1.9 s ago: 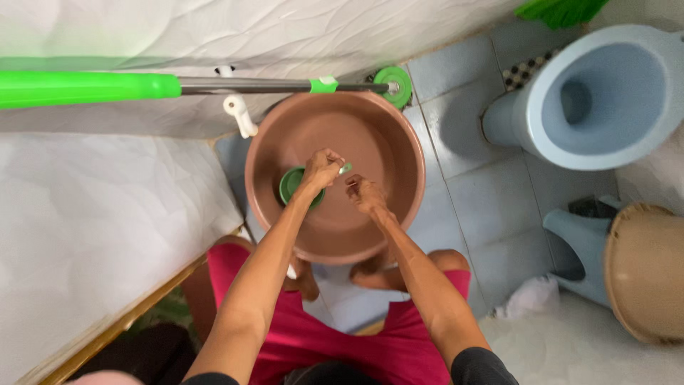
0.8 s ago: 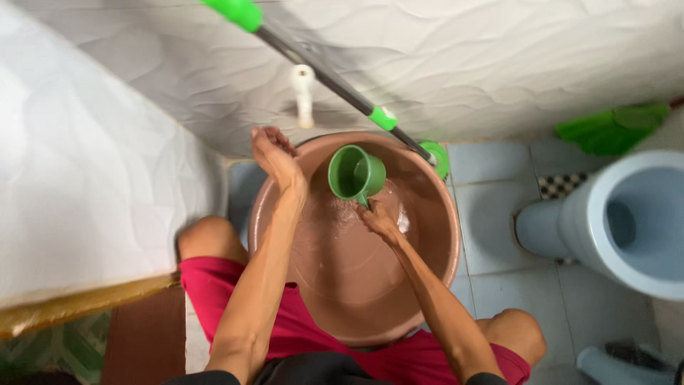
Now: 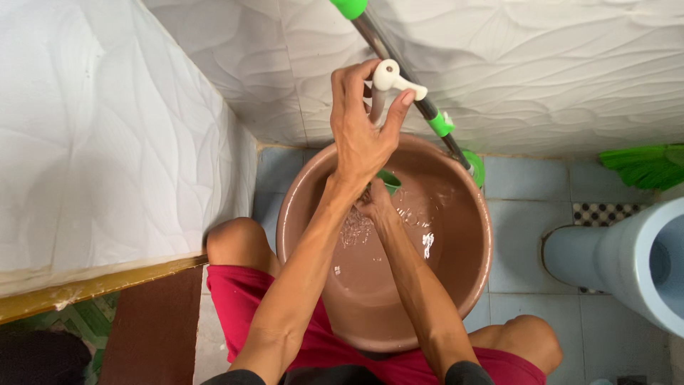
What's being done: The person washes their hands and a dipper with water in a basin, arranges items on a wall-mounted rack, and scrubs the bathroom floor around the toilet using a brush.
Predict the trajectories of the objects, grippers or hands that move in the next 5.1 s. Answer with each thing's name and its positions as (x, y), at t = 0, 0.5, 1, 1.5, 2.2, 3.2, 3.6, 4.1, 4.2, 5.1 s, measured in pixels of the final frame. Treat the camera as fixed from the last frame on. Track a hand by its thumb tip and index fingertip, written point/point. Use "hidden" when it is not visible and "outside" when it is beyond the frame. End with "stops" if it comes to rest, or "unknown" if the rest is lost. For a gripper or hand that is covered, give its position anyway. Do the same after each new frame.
green plastic dipper: (389, 182) (385, 164) (358, 174) (396, 154) (628, 81) (449, 153) (402, 184) (375, 168) (374, 168) (515, 155)
white tap lever: (400, 81) (426, 51) stops
left hand: (412, 92)/(381, 61) (360, 125)/(361, 143) (325, 178)/(323, 179) (327, 161)/(342, 160) (508, 124)/(517, 130) (393, 169)/(392, 170) (354, 170)/(355, 178) (350, 135)/(348, 148) (346, 132)/(341, 144) (447, 140)/(464, 155)
right hand: (366, 168)/(356, 170) (362, 185)/(358, 187) (352, 213)/(353, 206) (381, 216)/(367, 196) (533, 121)/(542, 111) (461, 184)/(467, 170) (384, 217)/(383, 217) (364, 205)/(357, 199) (364, 209)/(357, 202) (483, 221)/(471, 208)

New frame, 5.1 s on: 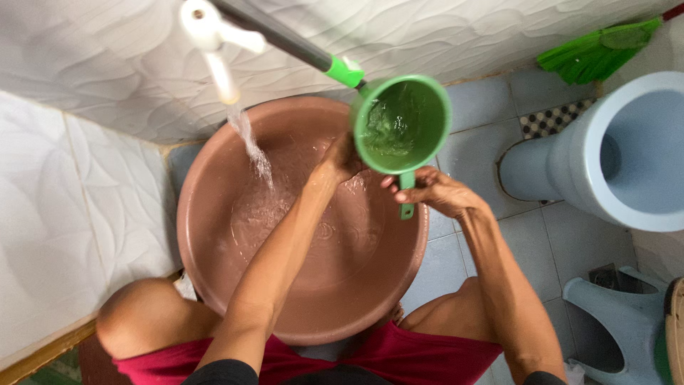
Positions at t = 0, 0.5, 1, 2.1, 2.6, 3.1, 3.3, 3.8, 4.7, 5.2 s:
green plastic dipper: (402, 124) (452, 51) (448, 63) (318, 192) (429, 84) (485, 63) (473, 68) (381, 123) (276, 186) (278, 157)
left hand: (356, 121)/(379, 134) (383, 115)/(395, 117) (391, 112)/(402, 114) (291, 163)/(298, 167) (364, 111)/(373, 130) (416, 95)/(421, 88) (409, 96)/(416, 92) (266, 181)/(257, 173) (243, 163)/(246, 167) (249, 141)/(258, 142)
right hand: (397, 200)/(386, 189) (401, 96)/(404, 84) (393, 91)/(398, 87) (341, 221)/(338, 225) (431, 155)/(429, 148) (444, 127)/(466, 113) (442, 127)/(462, 118) (396, 186)/(399, 178) (302, 213)/(303, 197) (304, 211)/(294, 204)

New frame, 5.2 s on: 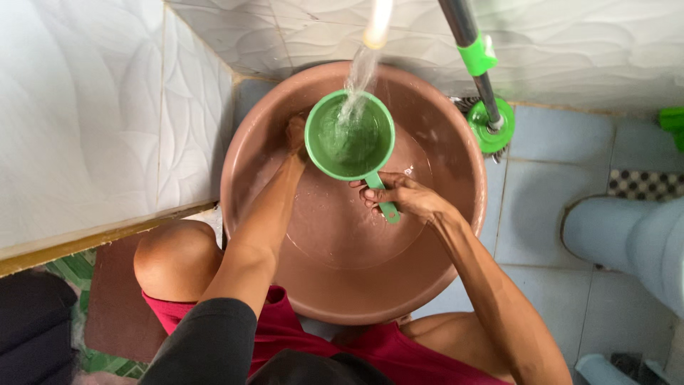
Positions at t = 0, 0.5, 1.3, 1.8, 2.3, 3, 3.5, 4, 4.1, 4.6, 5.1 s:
green plastic dipper: (349, 135) (402, 122) (455, 76) (473, 112) (604, 127) (631, 139) (596, 160) (434, 190) (400, 186) (340, 201) (363, 130)
mop with green and steel handle: (474, 51) (474, 51) (474, 51) (381, 46) (571, 85) hidden hidden hidden (511, 95) (400, 71) (414, 45)
left hand: (308, 113)/(315, 117) (368, 138)/(377, 145) (402, 102)/(415, 110) (424, 89)/(415, 82) (528, 72)/(517, 66) unknown
right hand: (365, 196)/(353, 187) (407, 203)/(394, 185) (417, 109)/(420, 102) (475, 165)/(471, 136) (562, 192)/(563, 182) (592, 182)/(591, 189) (578, 201)/(579, 210) (418, 239)/(423, 231) (394, 230)/(398, 225) (346, 238)/(354, 230) (355, 172)/(357, 157)

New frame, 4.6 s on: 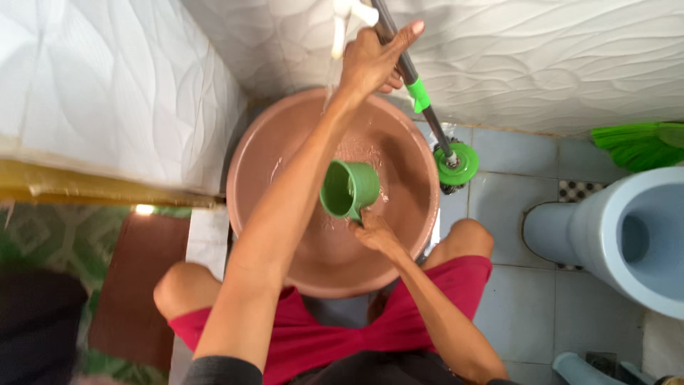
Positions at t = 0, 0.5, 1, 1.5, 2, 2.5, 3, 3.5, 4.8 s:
green plastic dipper: (349, 188) (372, 134) (353, 135) (361, 144) (361, 171) (370, 159) (365, 125) (487, 136) (520, 96)
large brown plastic basin: (333, 192) (333, 192) (333, 192) (335, 149) (319, 147) (320, 153) (335, 169) (355, 166) (355, 166)
mop with green and steel handle: (413, 81) (428, 68) stops
left hand: (419, 30)/(394, 58) (335, 103)/(336, 106) (261, 161)/(241, 148) (247, 151)/(238, 159) (232, 141)/(220, 140) (234, 138)/(221, 136) (258, 157)/(228, 148) (353, 176)/(354, 157) (476, 128)/(480, 129)
right hand: (352, 220)/(358, 216) (362, 169)/(364, 157) (345, 169)/(342, 167) (334, 164)/(335, 165) (330, 158)/(331, 159) (338, 141)/(338, 139) (357, 175)/(349, 163) (451, 194)/(451, 182) (482, 124)/(489, 116)

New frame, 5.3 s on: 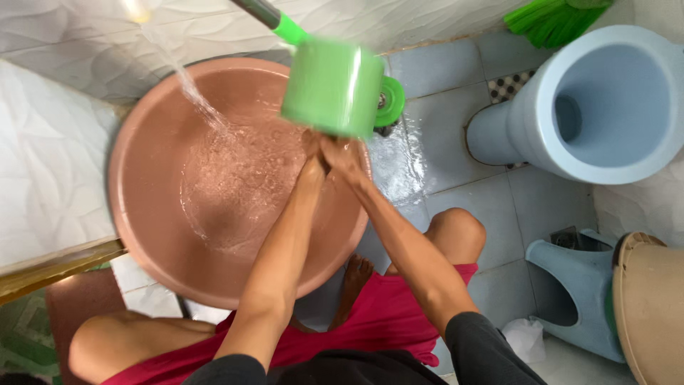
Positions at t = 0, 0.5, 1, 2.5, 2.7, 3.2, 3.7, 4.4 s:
green plastic dipper: (333, 88) (262, 104) (195, 158) (662, 324) (580, 306) (536, 329) (541, 291) (411, 278)
left hand: (333, 132)/(333, 136) (199, 165)/(198, 170) (159, 169)/(163, 170) (468, 296)/(471, 308) (480, 304)/(481, 319) (474, 312)/(479, 321) (416, 252)/(420, 258) (406, 257)/(391, 272)
right hand: (318, 134)/(323, 123) (280, 159)/(294, 139) (217, 198)/(212, 197) (535, 378)/(544, 348) (498, 339)/(502, 329) (485, 340)/(492, 330) (508, 306)/(499, 317) (501, 315)/(482, 289)

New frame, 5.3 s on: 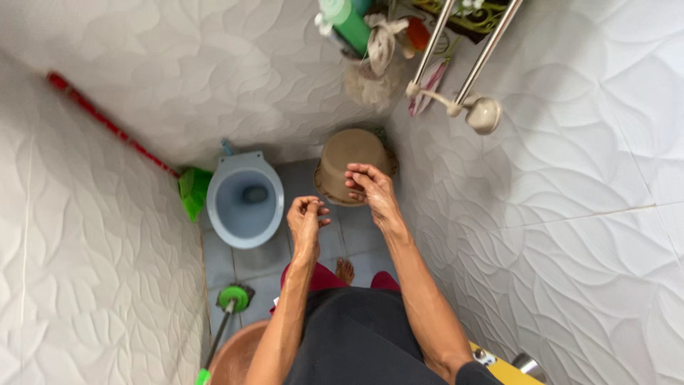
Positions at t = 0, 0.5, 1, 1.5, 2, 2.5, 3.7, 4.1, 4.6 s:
left hand: (313, 203)/(316, 201) (299, 155)/(302, 153) (299, 138)/(302, 139) (297, 161)/(299, 162) (312, 149)/(315, 149) (365, 105)/(368, 110) outside outside outside
right hand: (355, 176)/(348, 171) (359, 154)/(355, 151) (333, 156)/(331, 155) (317, 152)/(314, 152) (326, 135)/(324, 132) (397, 104)/(395, 95) outside outside outside

